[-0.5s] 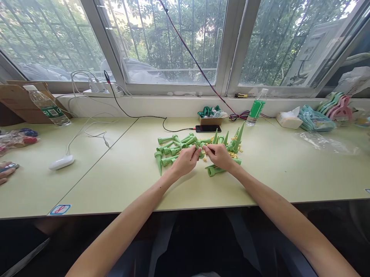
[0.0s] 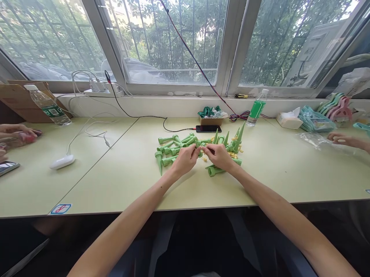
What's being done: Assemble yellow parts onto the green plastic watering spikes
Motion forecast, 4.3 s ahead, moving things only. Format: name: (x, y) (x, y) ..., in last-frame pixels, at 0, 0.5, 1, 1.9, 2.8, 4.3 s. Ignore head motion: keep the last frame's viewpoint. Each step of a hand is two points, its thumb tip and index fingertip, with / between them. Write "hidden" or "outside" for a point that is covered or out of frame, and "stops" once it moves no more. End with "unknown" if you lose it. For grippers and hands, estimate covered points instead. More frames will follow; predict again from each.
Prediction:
left hand: (201, 148)/(194, 157) (200, 147)/(200, 145) (202, 145)/(200, 148) (201, 152)/(201, 146) (204, 150)/(196, 152) (205, 151)/(199, 157)

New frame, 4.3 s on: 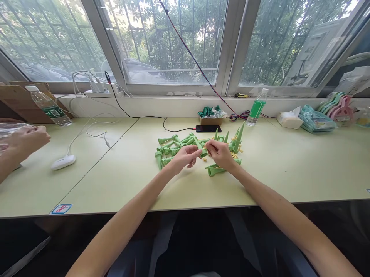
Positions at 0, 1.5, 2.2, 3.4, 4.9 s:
left hand: (205, 151)/(199, 157) (201, 143)/(204, 159) (202, 146)/(205, 159) (201, 151)/(196, 156) (202, 145)/(199, 157)

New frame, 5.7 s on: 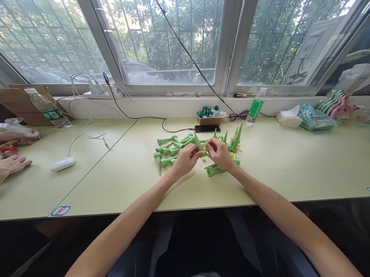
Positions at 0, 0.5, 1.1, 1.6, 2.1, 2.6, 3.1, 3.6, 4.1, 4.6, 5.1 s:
green plastic watering spike: (199, 145) (201, 147) (200, 146) (201, 149) (202, 149) (201, 150) (202, 155) (200, 154) (200, 151) stops
left hand: (204, 152)/(197, 158) (202, 155)/(199, 156) (204, 151)/(198, 150) (201, 143)/(198, 154) (200, 146)/(205, 161) (201, 145)/(202, 156) (204, 151)/(196, 158) (204, 152)/(195, 154) (203, 153)/(197, 152) (201, 154)/(199, 155) (199, 151)/(199, 149)

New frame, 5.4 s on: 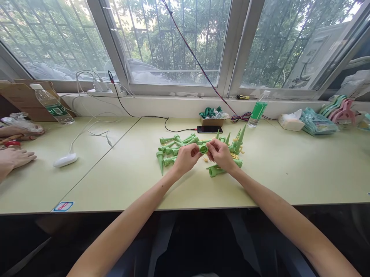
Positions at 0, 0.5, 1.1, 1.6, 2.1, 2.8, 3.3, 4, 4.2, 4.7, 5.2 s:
left hand: (204, 152)/(199, 155) (204, 145)/(204, 156) (205, 149)/(200, 158) (207, 155)/(201, 157) (207, 154)/(200, 157) (205, 153)/(202, 154) (207, 155)/(201, 153) (204, 148)/(206, 159) (204, 149)/(205, 159) (206, 152)/(201, 160) (206, 153)/(196, 158)

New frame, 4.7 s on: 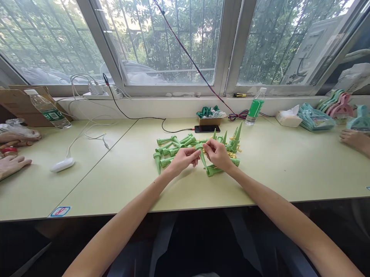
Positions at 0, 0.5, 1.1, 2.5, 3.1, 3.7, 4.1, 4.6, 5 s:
green plastic watering spike: (202, 155) (202, 155) (201, 151) (203, 153) (201, 149) (198, 145) stops
left hand: (203, 152)/(198, 160) (203, 153)/(194, 158) (204, 154)/(197, 158) (201, 156)/(203, 154) (198, 142)/(198, 153) (205, 154)/(201, 158) (204, 155)/(200, 157) (201, 153)/(199, 156) (199, 153)/(196, 158)

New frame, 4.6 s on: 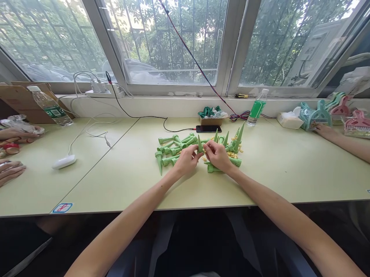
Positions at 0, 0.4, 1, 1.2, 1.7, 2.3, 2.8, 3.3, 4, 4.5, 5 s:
green plastic watering spike: (200, 146) (199, 147) (198, 147) (199, 148) (198, 146) (195, 149) stops
small yellow plastic valve: hidden hidden hidden hidden hidden hidden hidden (205, 160) (202, 158) (204, 157) (200, 153)
left hand: (203, 153)/(200, 156) (201, 153)/(197, 158) (201, 151)/(202, 157) (201, 151)/(201, 158) (201, 150)/(196, 155) (196, 155)/(193, 157) (190, 155)/(193, 150) (187, 151)/(190, 153) stops
right hand: (203, 145)/(207, 153) (201, 149)/(205, 154) (201, 150)/(206, 156) (200, 151)/(206, 157) (201, 147)/(205, 154) (204, 145)/(209, 153) (204, 145)/(208, 153) (204, 148)/(207, 154) (202, 157)/(204, 159) (204, 157)/(204, 160) (200, 154)/(202, 157)

